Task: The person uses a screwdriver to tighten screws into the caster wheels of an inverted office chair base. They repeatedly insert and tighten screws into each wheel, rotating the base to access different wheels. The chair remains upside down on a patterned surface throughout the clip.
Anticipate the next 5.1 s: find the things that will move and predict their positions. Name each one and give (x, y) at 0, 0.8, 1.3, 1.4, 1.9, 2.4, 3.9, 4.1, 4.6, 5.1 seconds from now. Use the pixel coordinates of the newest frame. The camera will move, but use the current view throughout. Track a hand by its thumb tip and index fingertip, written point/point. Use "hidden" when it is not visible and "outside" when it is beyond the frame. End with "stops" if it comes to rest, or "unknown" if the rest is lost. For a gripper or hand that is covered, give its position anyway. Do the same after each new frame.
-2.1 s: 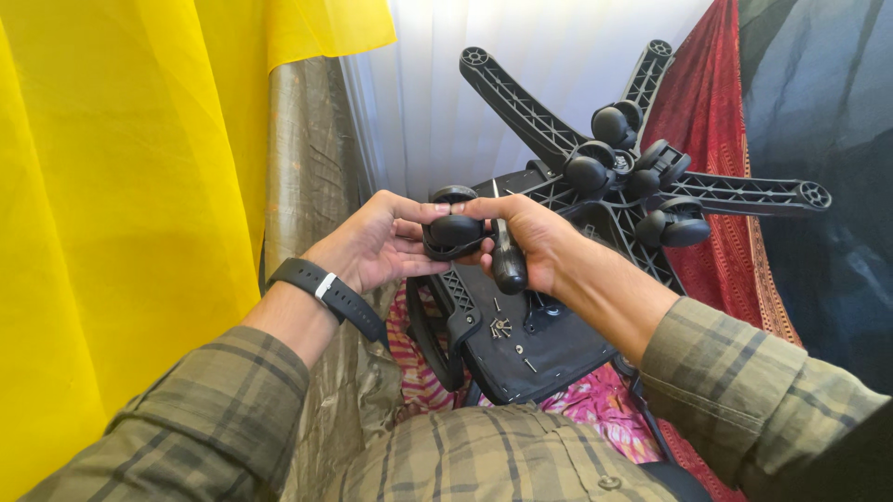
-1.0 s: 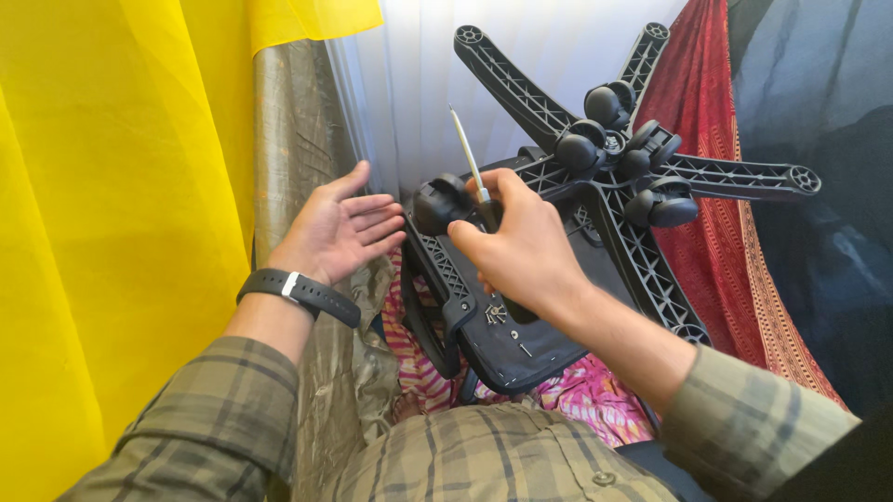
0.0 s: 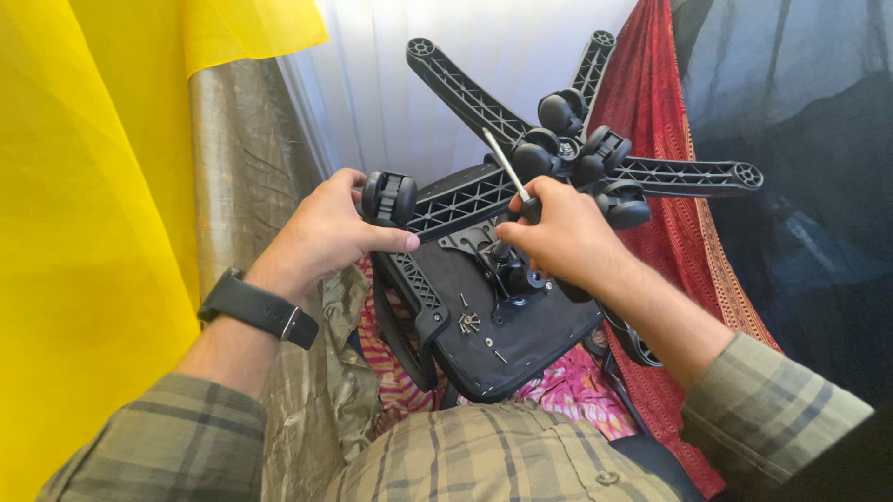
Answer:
black five-leg chair base: (567, 153) (543, 166) (558, 160) (553, 162) (555, 173) (560, 161) (569, 170) stops
black-handled screwdriver: (530, 208) (525, 139) (565, 113) (562, 103) (472, 121) (439, 145) (459, 209) (456, 207) (452, 205) (448, 206)
black caster wheel: (389, 198) (429, 256) (608, 356) stops
black caster wheel: (536, 155) (519, 166) (548, 143) (538, 132) (436, 144) (409, 173) (403, 226) (403, 223) (403, 211) (399, 219)
left hand: (413, 242)/(380, 187) (437, 308)/(414, 261) (553, 332)/(553, 309) (545, 303)/(537, 281) (374, 184)/(358, 145) (393, 235)/(384, 205) (382, 238)/(402, 219) (374, 205)/(390, 201) (372, 200)/(377, 224) (371, 194)/(385, 228)
right hand: (500, 232)/(518, 215) (529, 186)/(536, 144) (540, 169)/(571, 110) (524, 156)/(553, 111) (420, 147)/(442, 116) (388, 179)/(423, 143) (387, 208)/(414, 213) (395, 194)/(401, 211) (403, 187)/(406, 212) (403, 193)/(407, 216)

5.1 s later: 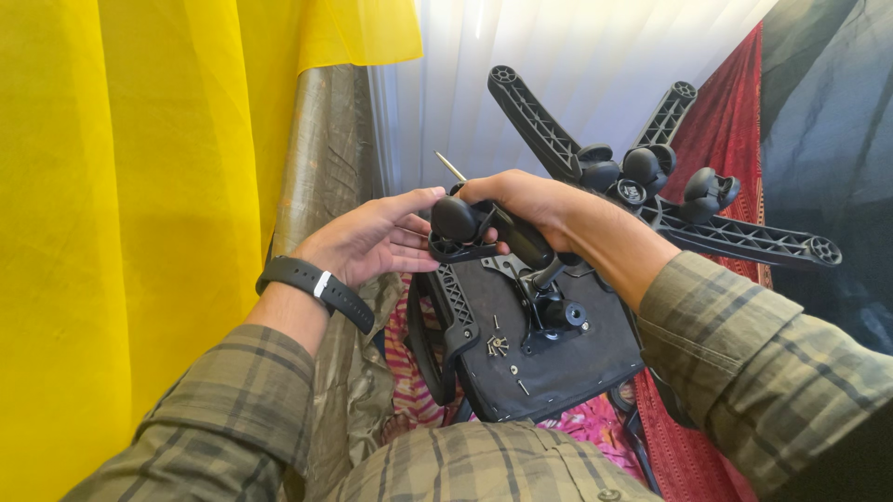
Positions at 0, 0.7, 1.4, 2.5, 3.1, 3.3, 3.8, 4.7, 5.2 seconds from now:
black-handled screwdriver: (501, 216) (503, 218) (510, 237) (493, 258) (507, 241) (512, 252) (503, 251) (481, 244) (481, 244)
black caster wheel: (458, 219) (461, 232) (457, 232) (449, 236) (453, 228) (465, 247) (459, 240) (433, 238) (428, 239)
left hand: (433, 193)/(436, 228) (437, 214)/(446, 234) (427, 222)/(441, 240) (425, 215)/(443, 238) (440, 197)/(445, 237) (449, 213)/(457, 255) (441, 200)/(462, 240) (438, 214)/(455, 233) (425, 218)/(449, 235)
right hand: (461, 197)/(461, 220) (460, 218)/(461, 215) (459, 214)/(473, 248) (445, 211)/(451, 249) (458, 200)/(470, 217) (469, 222)/(466, 251) (467, 214)/(472, 247) (449, 210)/(443, 237) (444, 216)/(446, 246)

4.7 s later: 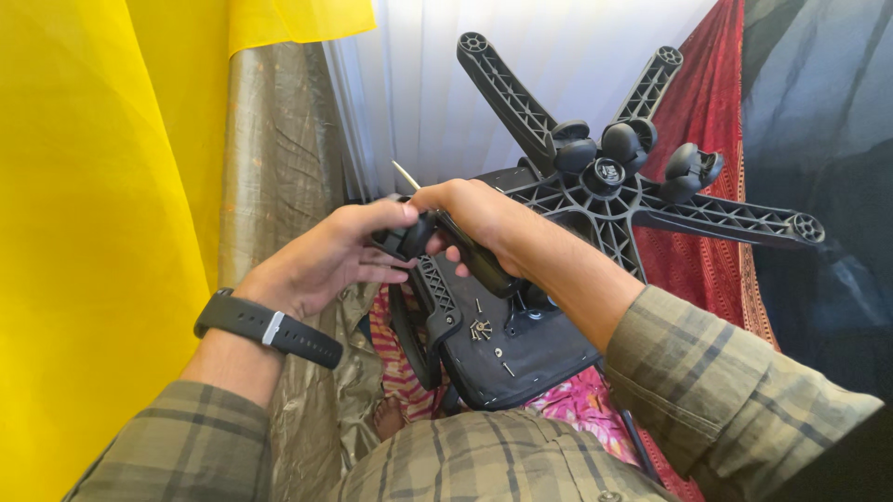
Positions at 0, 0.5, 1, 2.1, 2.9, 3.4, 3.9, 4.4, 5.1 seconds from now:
black five-leg chair base: (604, 180) (615, 178) (618, 181) (618, 184) (613, 183) (619, 190) (609, 190) (602, 187) (594, 178)
black-handled screwdriver: (455, 234) (456, 234) (459, 239) (476, 226) (481, 230) (469, 231) (460, 230) (464, 228) (456, 253)
black caster wheel: (402, 231) (397, 233) (397, 229) (395, 232) (390, 237) (388, 239) (383, 235) (385, 221) (398, 217)
left hand: (403, 207)/(427, 224) (391, 211)/(420, 227) (392, 207)/(421, 228) (398, 214)/(414, 223) (398, 219)/(413, 226) (393, 220)/(410, 232) (386, 216)/(400, 226) (397, 204)/(408, 215) (412, 199)/(429, 210)
right hand: (418, 200)/(414, 230) (413, 207)/(418, 238) (414, 219)/(416, 244) (410, 228)/(441, 249) (409, 235)/(447, 249) (407, 234)/(439, 253) (401, 232)/(430, 250) (405, 218)/(433, 239) (422, 224)/(422, 244)

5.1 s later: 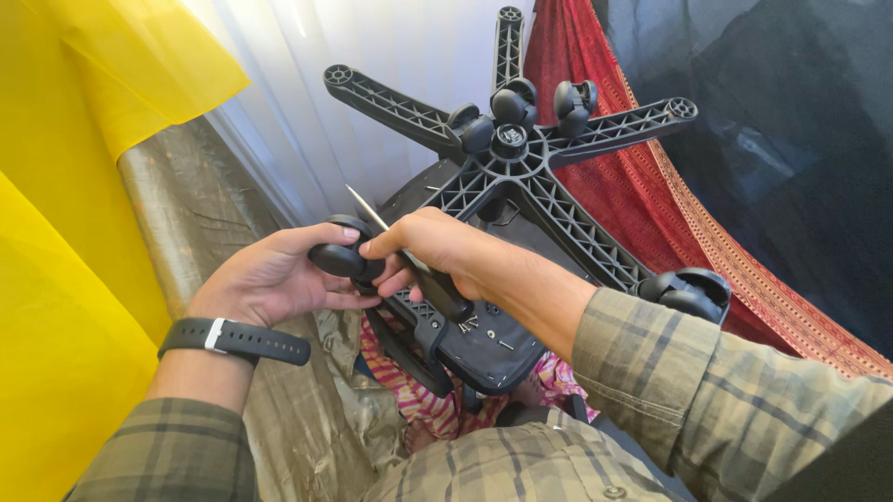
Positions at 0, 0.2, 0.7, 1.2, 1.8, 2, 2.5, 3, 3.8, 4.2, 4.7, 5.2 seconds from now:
black-handled screwdriver: (413, 262) (415, 268) (416, 289) (406, 241) (410, 240) (412, 253) (417, 255) (428, 272) (426, 273) (439, 272) stops
black caster wheel: (343, 251) (349, 245) (337, 237) (349, 255) (354, 260) (363, 268) (364, 261) (361, 268) (381, 264) (392, 262) (389, 257) (400, 253)
left hand: (348, 229)/(371, 233) (318, 226)/(355, 229) (332, 251)/(336, 242) (327, 264)/(350, 243) (324, 269)/(354, 267) (323, 267)/(359, 269) (331, 264)/(363, 272) (329, 262)/(358, 274) (349, 256)/(381, 279) (359, 253)/(392, 278) (356, 249)/(387, 273) (370, 246)/(395, 269)
right hand: (369, 248)/(378, 266) (364, 249)/(365, 270) (353, 254)/(360, 281) (335, 227)/(360, 233) (344, 224)/(356, 252) (354, 259)/(356, 277) (355, 253)/(363, 273) (348, 251)/(363, 287) (373, 248)/(371, 268) (384, 245)/(392, 262) (382, 238)/(393, 265) (394, 235)/(402, 253)

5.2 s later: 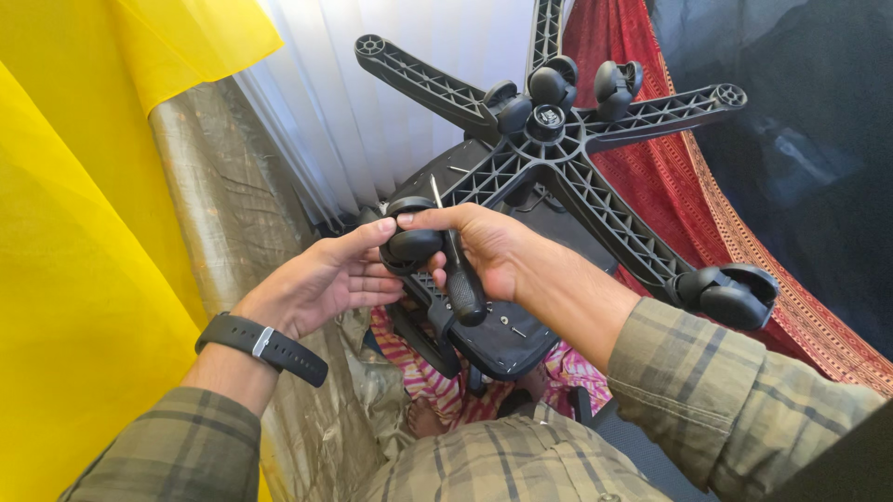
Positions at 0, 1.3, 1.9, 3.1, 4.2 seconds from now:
black-handled screwdriver: (453, 257) (460, 260) (457, 261) (456, 264) (468, 227)
right hand: (406, 216)/(412, 236) (406, 221)/(417, 235) (411, 219)/(407, 244) (414, 228)/(413, 243) (407, 229)/(443, 232)

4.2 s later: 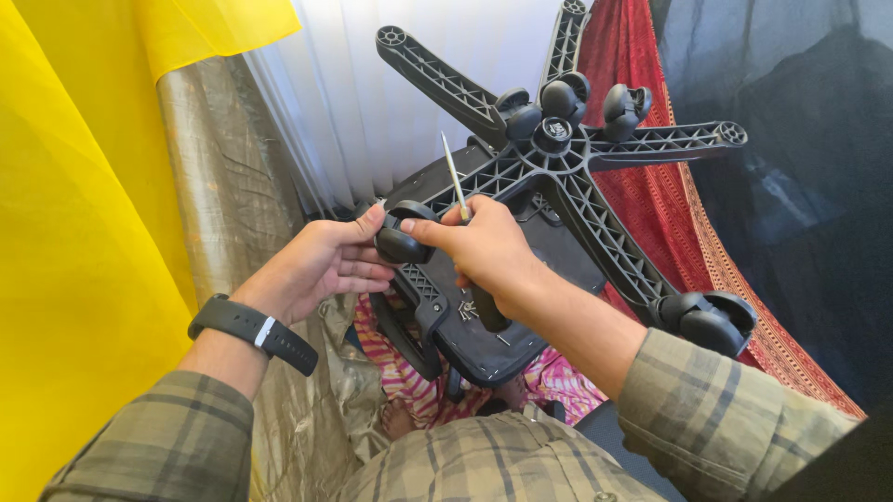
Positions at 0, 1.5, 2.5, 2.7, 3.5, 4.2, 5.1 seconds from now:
black-handled screwdriver: (470, 230) (387, 231) (469, 190) (446, 195) (516, 218) (560, 179) (539, 132)
black caster wheel: (406, 233) (375, 205) (396, 238) (394, 237) (576, 317) stops
left hand: (374, 207)/(392, 243) (335, 217)/(354, 236) (391, 261)/(390, 221) (399, 258)/(393, 213) (410, 282)/(403, 273) (479, 299)/(481, 288) (364, 183)/(347, 146)
right hand: (410, 226)/(445, 233) (366, 258)/(408, 208) (436, 214)/(437, 197) (438, 224)/(414, 195) (466, 219)/(489, 214) (533, 203)/(563, 205) (514, 161)/(546, 157)

